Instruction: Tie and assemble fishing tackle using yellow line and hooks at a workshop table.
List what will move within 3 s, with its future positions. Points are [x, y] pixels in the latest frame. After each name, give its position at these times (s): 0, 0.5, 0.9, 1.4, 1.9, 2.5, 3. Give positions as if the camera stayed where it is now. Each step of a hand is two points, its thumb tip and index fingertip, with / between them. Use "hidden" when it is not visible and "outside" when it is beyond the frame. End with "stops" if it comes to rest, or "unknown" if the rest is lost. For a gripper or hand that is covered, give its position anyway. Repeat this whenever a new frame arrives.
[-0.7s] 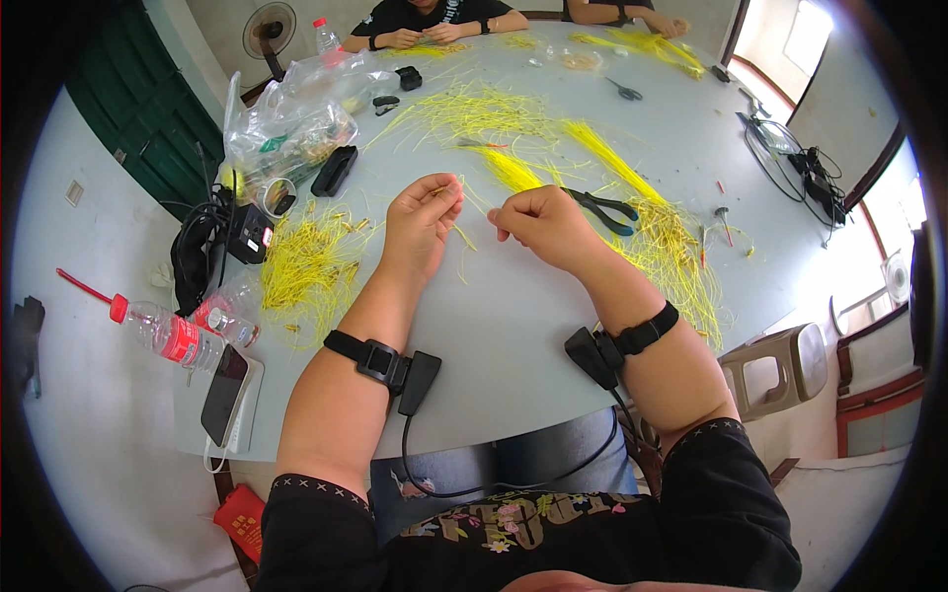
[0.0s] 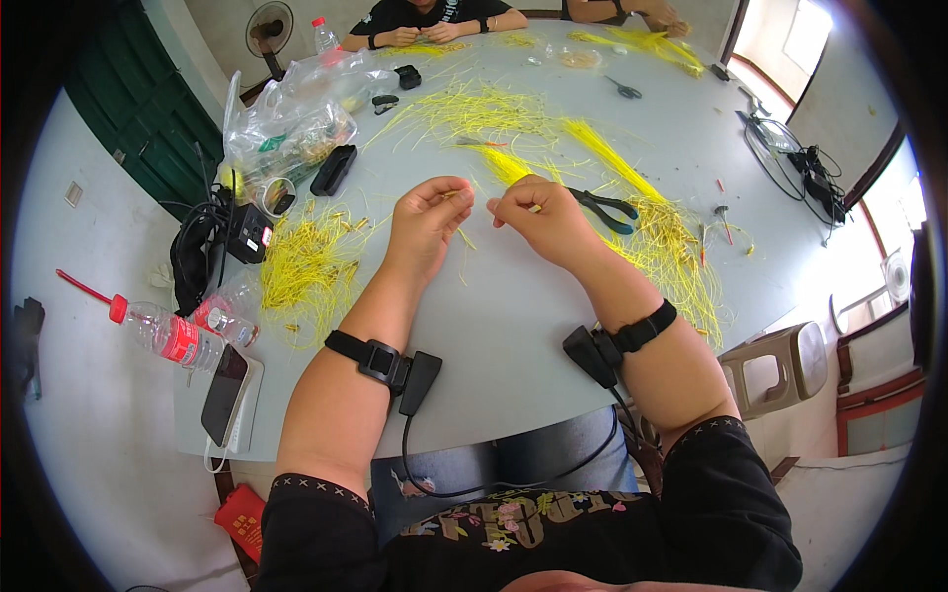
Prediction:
thin yellow fishing line strand: [464, 235] [466, 236] [468, 239] [475, 244] [482, 251] [469, 239] [472, 241]
left hand: [465, 194]/[462, 183] [469, 194]/[470, 187] [474, 195]/[480, 187] [485, 216]/[491, 211] [495, 226]/[500, 220] [476, 202]/[479, 197] [473, 198]/[478, 187]
right hand: [493, 207]/[501, 223] [490, 210]/[496, 224] [491, 209]/[493, 221] [496, 204]/[497, 198] [499, 202]/[495, 199] [538, 176]/[534, 179] [507, 206]/[514, 220]

